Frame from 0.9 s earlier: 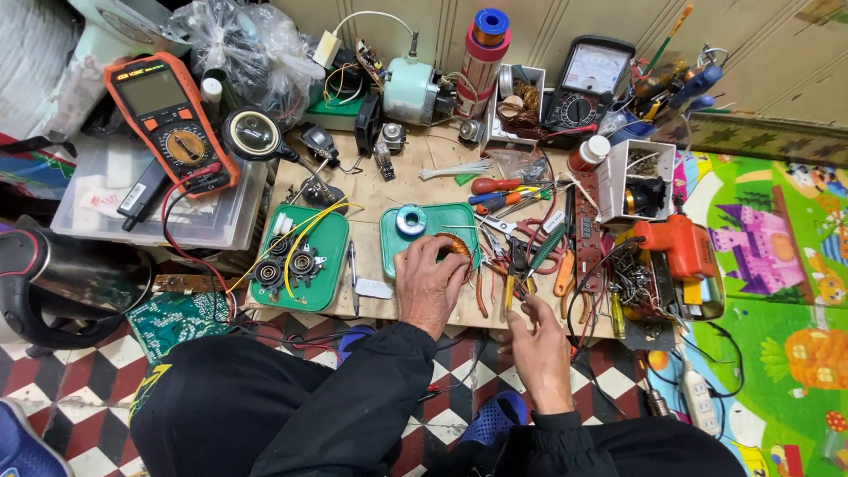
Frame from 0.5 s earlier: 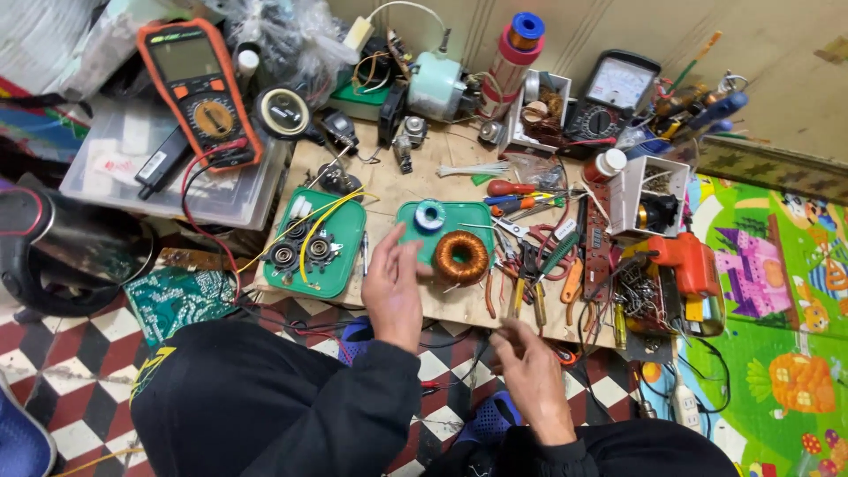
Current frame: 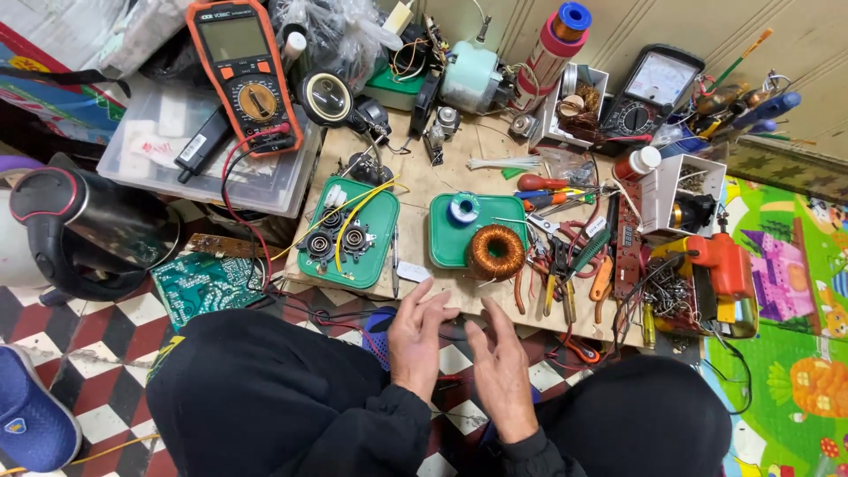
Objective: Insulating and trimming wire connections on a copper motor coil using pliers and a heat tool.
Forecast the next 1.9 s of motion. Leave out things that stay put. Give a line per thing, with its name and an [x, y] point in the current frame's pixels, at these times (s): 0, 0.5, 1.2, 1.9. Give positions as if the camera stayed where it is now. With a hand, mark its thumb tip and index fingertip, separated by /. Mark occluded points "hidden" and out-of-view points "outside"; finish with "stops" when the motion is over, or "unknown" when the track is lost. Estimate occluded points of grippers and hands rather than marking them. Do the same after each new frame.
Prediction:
left hand: [437, 310]/[431, 282] [443, 310]/[441, 287] [451, 301]/[460, 320] [478, 253]/[478, 239]
right hand: [470, 332]/[486, 302] [459, 324]/[449, 308] [503, 321]/[475, 322] [524, 281]/[537, 266]

